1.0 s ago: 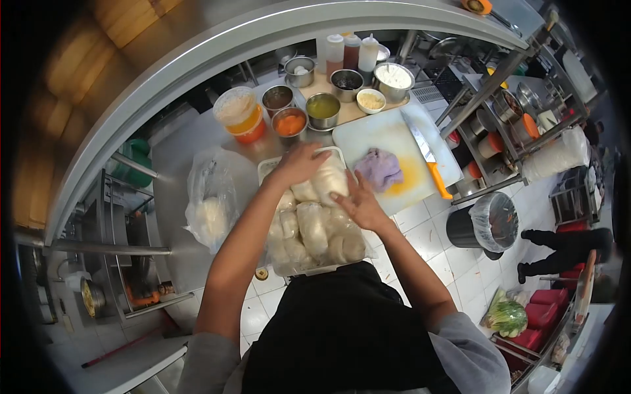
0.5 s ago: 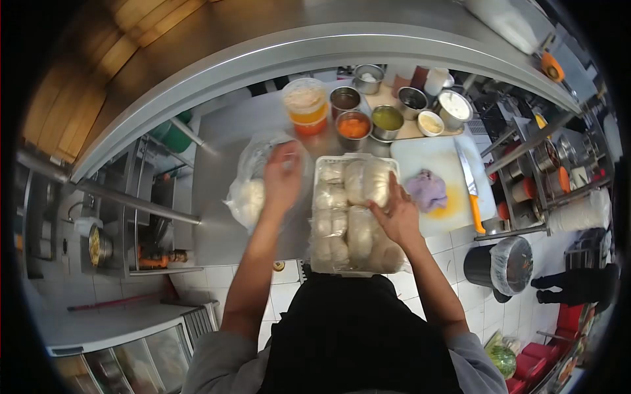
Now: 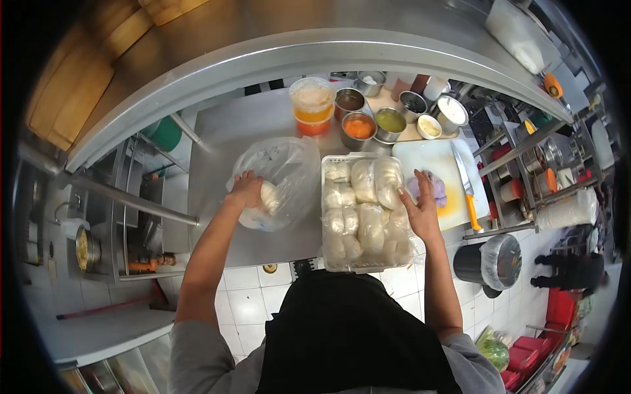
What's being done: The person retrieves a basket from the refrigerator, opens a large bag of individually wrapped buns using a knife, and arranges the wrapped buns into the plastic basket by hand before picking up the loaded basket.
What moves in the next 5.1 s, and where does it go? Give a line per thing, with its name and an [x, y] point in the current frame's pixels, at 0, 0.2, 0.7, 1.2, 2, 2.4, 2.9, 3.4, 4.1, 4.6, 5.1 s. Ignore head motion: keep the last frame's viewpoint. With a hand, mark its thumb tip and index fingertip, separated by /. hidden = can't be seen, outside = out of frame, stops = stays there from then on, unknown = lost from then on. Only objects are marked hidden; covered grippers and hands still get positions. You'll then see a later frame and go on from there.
large clear plastic bag: [280, 181] [280, 181] [280, 181] [280, 181] [267, 177] [279, 209] [436, 250] [513, 271] hidden hidden hidden
round plastic-wrapped bun bundle: [264, 197] [264, 200] [233, 166] [353, 179] [354, 170] [354, 170] [354, 170] [359, 178] [334, 159] [331, 184] [335, 177]
left hand: [261, 210]/[259, 176] [265, 214]/[262, 179] [219, 154]/[210, 145] [347, 175]/[341, 158] [250, 207]/[251, 198] [266, 219]/[252, 183] [423, 265]/[437, 243] [442, 204]/[443, 176] [360, 187]/[356, 153] [337, 210]/[349, 184] [336, 171]/[335, 152]
right hand: [401, 192]/[416, 171] [400, 198]/[415, 176] [347, 200]/[356, 164] [351, 174]/[379, 153] [291, 203]/[279, 149] [291, 214]/[293, 196] [446, 274]/[461, 259] [506, 280]/[520, 276] [477, 259]/[477, 246] [436, 254]/[436, 236] [419, 246]/[412, 240]

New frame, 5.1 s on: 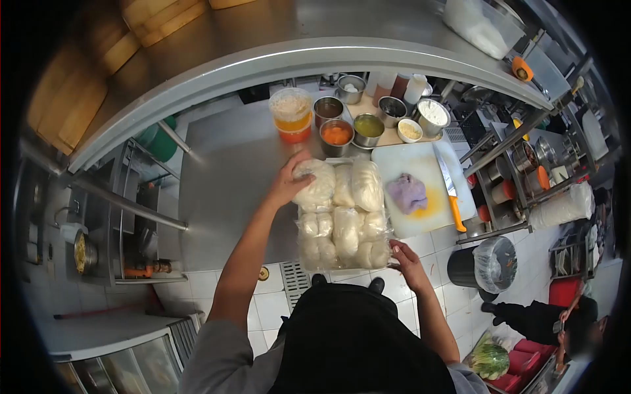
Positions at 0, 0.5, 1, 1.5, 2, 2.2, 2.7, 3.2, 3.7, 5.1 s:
white plastic basket of wrapped buns: [343, 215] [343, 215] [343, 215] [343, 215] [343, 215] [343, 215] [343, 215] [344, 216] [338, 227] [217, 328]
round plastic-wrapped bun bundle: [314, 183] [311, 184] [315, 177] [310, 178] [296, 180] [283, 180] [319, 182] [317, 177] [312, 209] [170, 312]
oblong plastic-wrapped bun bundle: [367, 185] [367, 185] [389, 177] [360, 181] [359, 179] [357, 179] [363, 181] [363, 181] [348, 190] [190, 295]
left hand: [310, 176]/[309, 158] [299, 164]/[301, 164] [311, 166]/[303, 156] [323, 167]/[313, 155] [298, 164]/[290, 164] [276, 165]/[279, 165] [314, 157]/[308, 154] [301, 152]/[312, 159] [282, 200]/[288, 195] [145, 320]/[157, 305]
right hand: [395, 248]/[390, 242] [371, 212]/[401, 182] [385, 188]/[402, 165] [355, 204]/[374, 175] [351, 196]/[377, 165] [350, 196]/[373, 162] [380, 201]/[390, 187] [394, 262]/[384, 254] [395, 247]/[381, 239] [296, 337]/[278, 307]

